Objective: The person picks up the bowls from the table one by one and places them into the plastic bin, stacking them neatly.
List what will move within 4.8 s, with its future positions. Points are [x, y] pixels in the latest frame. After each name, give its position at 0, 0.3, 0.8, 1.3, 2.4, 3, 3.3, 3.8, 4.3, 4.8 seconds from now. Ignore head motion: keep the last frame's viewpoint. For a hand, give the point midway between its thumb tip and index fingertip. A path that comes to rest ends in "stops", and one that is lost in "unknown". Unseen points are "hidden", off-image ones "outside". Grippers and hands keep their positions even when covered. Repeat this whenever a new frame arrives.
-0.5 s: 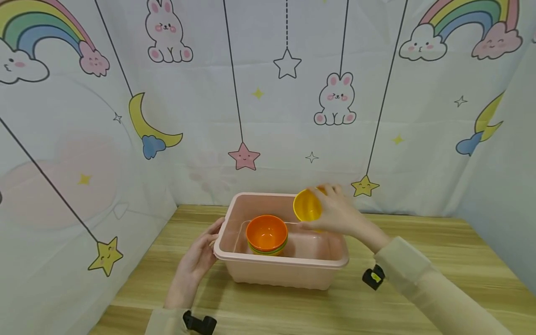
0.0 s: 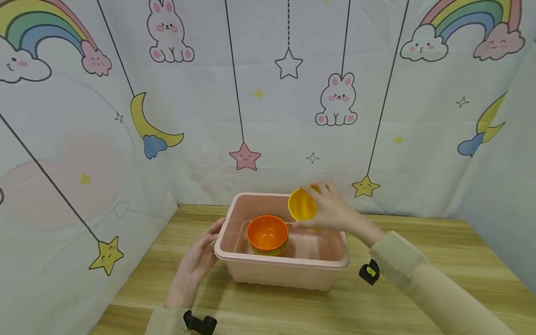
yellow plastic bowl: [304, 205] [298, 203] [291, 206] [287, 208] [273, 210] [266, 215] [265, 217] [262, 221] [262, 225] [263, 228]
right hand: [292, 204] [287, 203] [279, 207] [275, 209] [262, 211] [255, 217] [253, 220] [250, 224] [249, 227] [249, 230]

